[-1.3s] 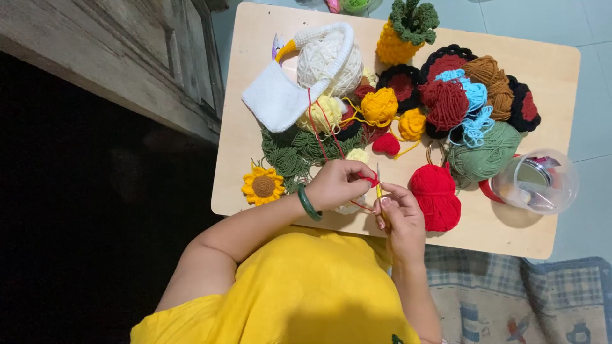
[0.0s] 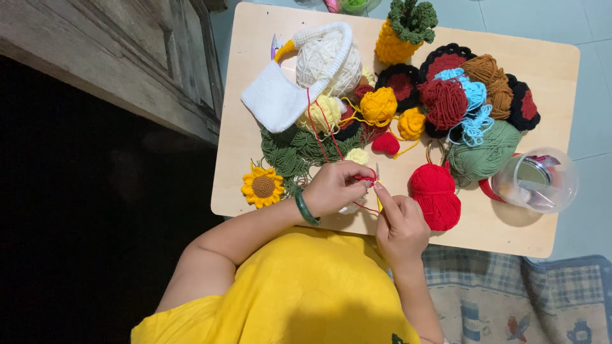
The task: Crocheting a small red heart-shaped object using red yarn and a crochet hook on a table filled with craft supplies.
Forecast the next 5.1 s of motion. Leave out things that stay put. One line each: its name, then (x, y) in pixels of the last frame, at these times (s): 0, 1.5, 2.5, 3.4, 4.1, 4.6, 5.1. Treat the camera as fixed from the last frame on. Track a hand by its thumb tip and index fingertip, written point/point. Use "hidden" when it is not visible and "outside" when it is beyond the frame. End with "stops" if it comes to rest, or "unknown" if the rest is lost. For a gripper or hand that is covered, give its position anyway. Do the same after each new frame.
right hand: (389, 203)/(376, 188) (390, 200)/(384, 183) (384, 192)/(387, 176) (385, 198)/(378, 182) (382, 198)/(378, 174) (381, 200)/(377, 179) (377, 197)/(375, 177)

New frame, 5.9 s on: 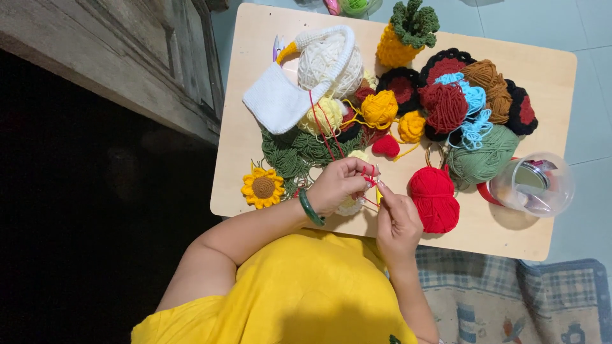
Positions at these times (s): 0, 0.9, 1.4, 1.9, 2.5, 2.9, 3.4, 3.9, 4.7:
left hand: (369, 185)/(375, 173) (370, 190)/(386, 180) (373, 185)/(377, 167) (372, 184)/(380, 169) (367, 181)/(378, 174) (366, 180)/(378, 173) (366, 180)/(377, 176) (367, 180)/(378, 175) (375, 188)/(381, 179)

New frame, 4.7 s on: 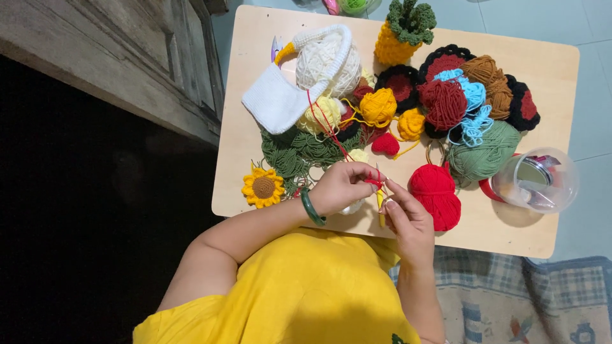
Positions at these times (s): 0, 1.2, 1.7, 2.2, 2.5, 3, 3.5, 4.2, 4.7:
left hand: (374, 188)/(381, 179) (372, 186)/(377, 177) (376, 185)/(377, 171) (376, 184)/(378, 172) (375, 184)/(377, 171) (372, 183)/(374, 171) (368, 181)/(373, 174) (360, 180)/(364, 173) (373, 196)/(379, 179)

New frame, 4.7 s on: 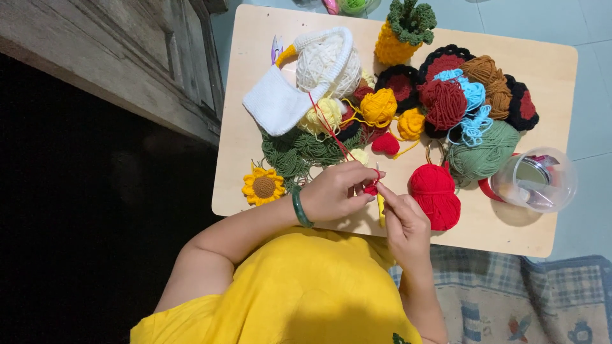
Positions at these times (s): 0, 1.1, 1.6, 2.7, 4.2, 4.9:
left hand: (372, 195)/(378, 178) (373, 198)/(380, 178) (371, 196)/(379, 178) (365, 187)/(378, 166) (361, 183)/(377, 169) (366, 191)/(379, 178)
right hand: (390, 206)/(379, 186) (387, 211)/(379, 189) (387, 210)/(381, 189) (381, 196)/(382, 188) (387, 210)/(384, 201) (381, 206)/(377, 191)

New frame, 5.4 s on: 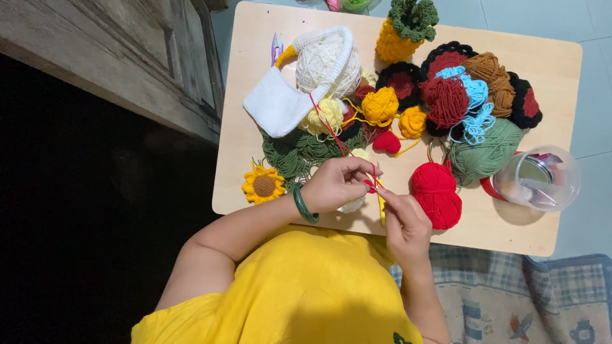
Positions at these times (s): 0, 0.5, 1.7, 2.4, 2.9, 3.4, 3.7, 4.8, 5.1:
small red crochet piece in progress: (371, 186) (371, 181) (371, 179) (370, 176) (370, 177) (375, 180) (374, 179) (368, 172) (368, 173)
left hand: (366, 185)/(377, 173) (369, 183)/(376, 163) (368, 184)/(375, 165) (366, 179)/(371, 155) (366, 181)/(375, 159) (369, 184)/(379, 160) (368, 184)/(378, 160) (363, 175)/(370, 151) (363, 175)/(372, 154)
right hand: (388, 205)/(378, 190) (392, 204)/(379, 190) (387, 198)/(381, 182) (379, 191)/(381, 177) (388, 197)/(380, 182) (384, 194)/(386, 177) (383, 195)/(385, 178) (384, 189)/(382, 180) (384, 195)/(383, 185)

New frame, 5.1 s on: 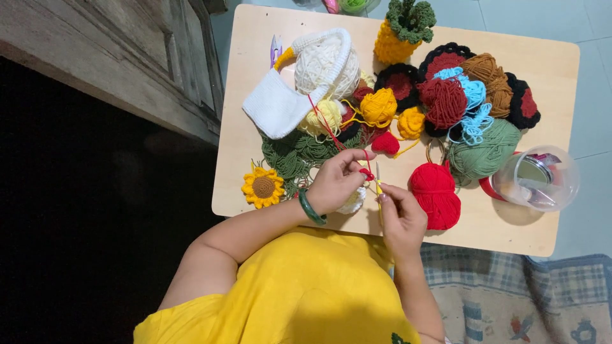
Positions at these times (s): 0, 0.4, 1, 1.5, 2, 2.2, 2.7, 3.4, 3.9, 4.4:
left hand: (362, 176)/(371, 155) (369, 183)/(376, 166) (371, 184)/(379, 165) (365, 182)/(374, 161) (362, 181)/(372, 167) stops

